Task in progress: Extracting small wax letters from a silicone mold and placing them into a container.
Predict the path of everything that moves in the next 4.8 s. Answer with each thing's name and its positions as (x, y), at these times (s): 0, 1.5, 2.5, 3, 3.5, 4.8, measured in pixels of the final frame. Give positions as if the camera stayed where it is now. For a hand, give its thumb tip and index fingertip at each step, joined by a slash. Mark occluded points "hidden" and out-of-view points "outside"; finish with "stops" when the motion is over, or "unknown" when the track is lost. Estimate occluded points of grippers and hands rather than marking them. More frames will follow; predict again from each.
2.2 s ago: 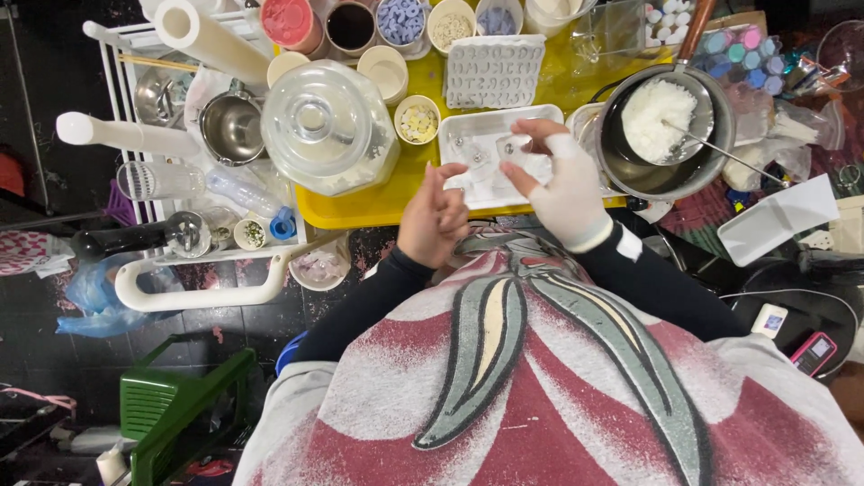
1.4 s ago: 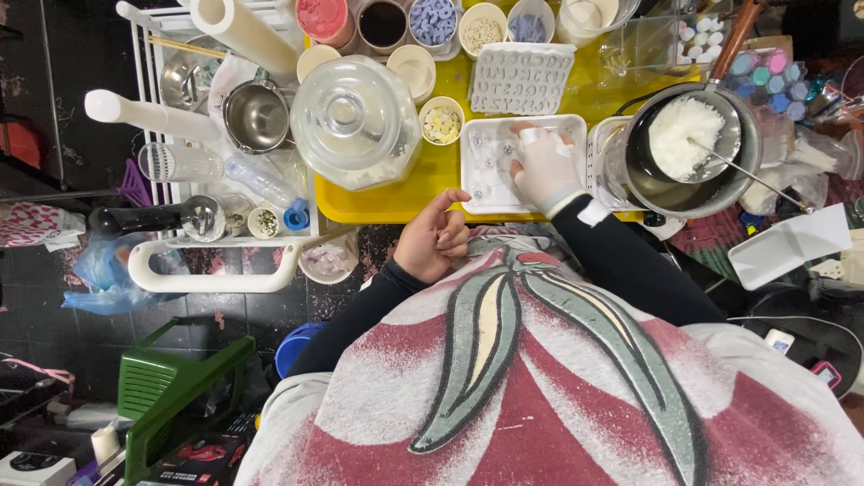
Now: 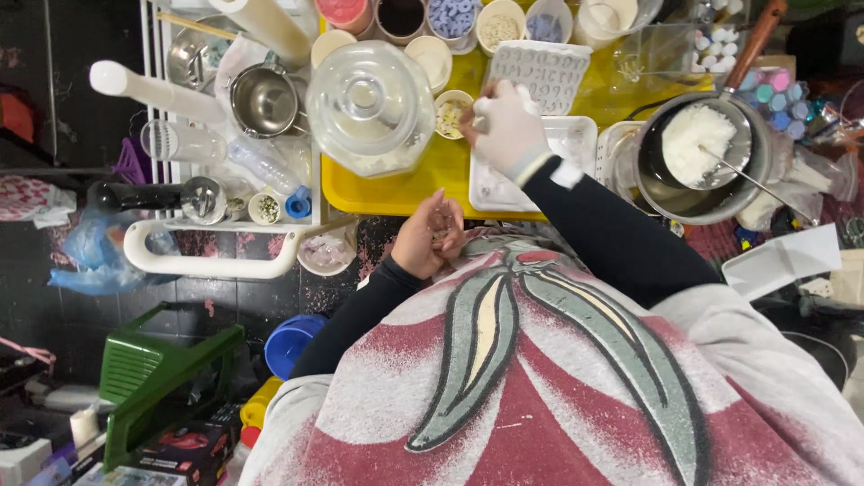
small white wax letter: hidden hidden (523, 188) (518, 190) (506, 184) (454, 191)
left hand: (437, 191)/(456, 222) (436, 190)/(447, 211) (509, 188)/(520, 199) (504, 188)/(515, 202) (497, 192)/(509, 195) (442, 193)/(454, 201)
right hand: (465, 132)/(470, 123) (454, 104)/(464, 98) (528, 196)/(527, 174) (525, 195)/(519, 186) (515, 185)/(502, 178) (455, 128)/(458, 117)

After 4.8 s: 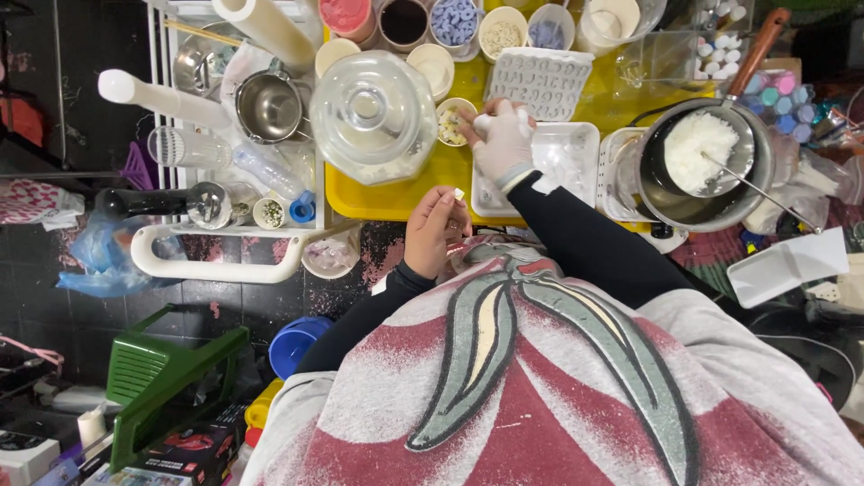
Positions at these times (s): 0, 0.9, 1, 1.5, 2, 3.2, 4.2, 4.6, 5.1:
small white wax letter: (459, 194) (523, 207) (526, 209) (525, 214) (521, 215) (530, 209) (551, 190) (526, 210) (545, 221)
left hand: (447, 196)/(460, 205) (510, 203)/(519, 213) (513, 206)/(522, 216) (512, 208)/(525, 217) (509, 210)/(526, 217) (521, 206)/(531, 211) (512, 187)/(530, 198) (503, 166)/(525, 182) (510, 165)/(534, 191)
right hand: (460, 131)/(463, 120) (533, 222)/(530, 202) (537, 225)/(532, 206) (538, 231)/(532, 212) (531, 231)/(527, 212) (541, 212)/(536, 204) (558, 201)/(560, 192) (536, 224)/(542, 215) (548, 224)/(558, 221)

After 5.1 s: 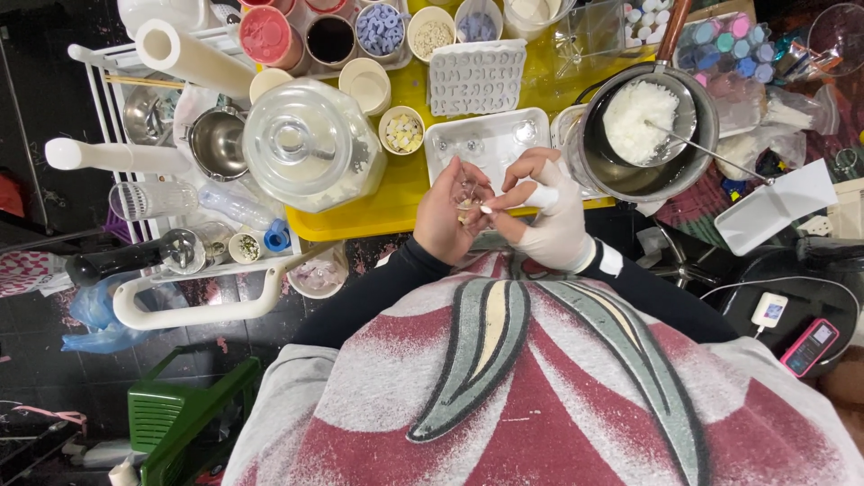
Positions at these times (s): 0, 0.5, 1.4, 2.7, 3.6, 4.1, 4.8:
small white wax letter: (486, 209) (499, 190) hidden hidden hidden hidden hidden
handful of tiny wax letters: (466, 207) (469, 224) hidden (461, 216) (464, 210) stops
left hand: (451, 158)/(480, 180) (481, 181)/(495, 194) (484, 187)/(485, 202) (437, 160)/(473, 194) (443, 158)/(481, 186) (448, 156)/(483, 188) (439, 158)/(482, 181)
right hand: (491, 212)/(497, 207) (507, 191)/(511, 189) (501, 193)/(503, 189) (479, 228)/(476, 212) (475, 219)/(474, 206) (480, 212)/(490, 205) (475, 211)/(487, 200)

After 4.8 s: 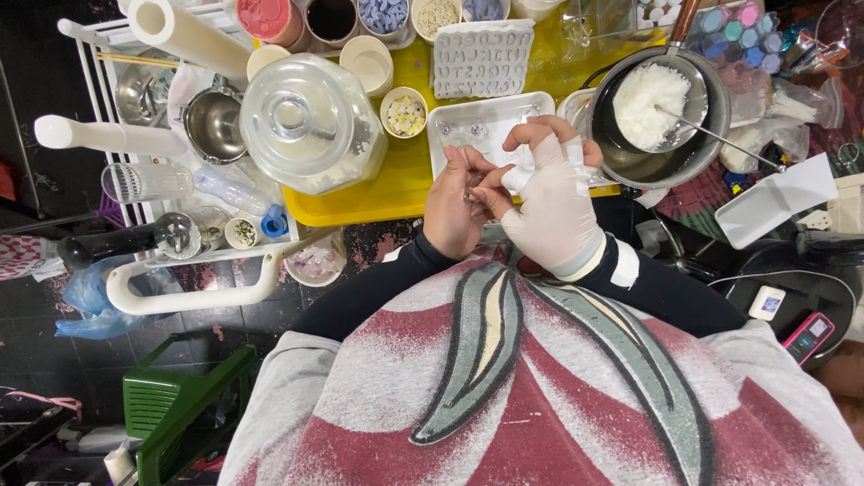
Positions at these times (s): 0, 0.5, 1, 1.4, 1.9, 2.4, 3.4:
left hand: (443, 146)/(486, 172) (443, 149)/(482, 173) (437, 155)/(478, 176) (444, 157)/(481, 176) (444, 159)/(479, 177) (446, 159)/(482, 177) (444, 144)/(470, 163)
right hand: (479, 202)/(492, 191) (482, 203)/(495, 188) (490, 214)/(499, 203) (484, 211)/(490, 201) (482, 206)/(486, 196) (483, 208)/(485, 197) (496, 218)/(506, 206)

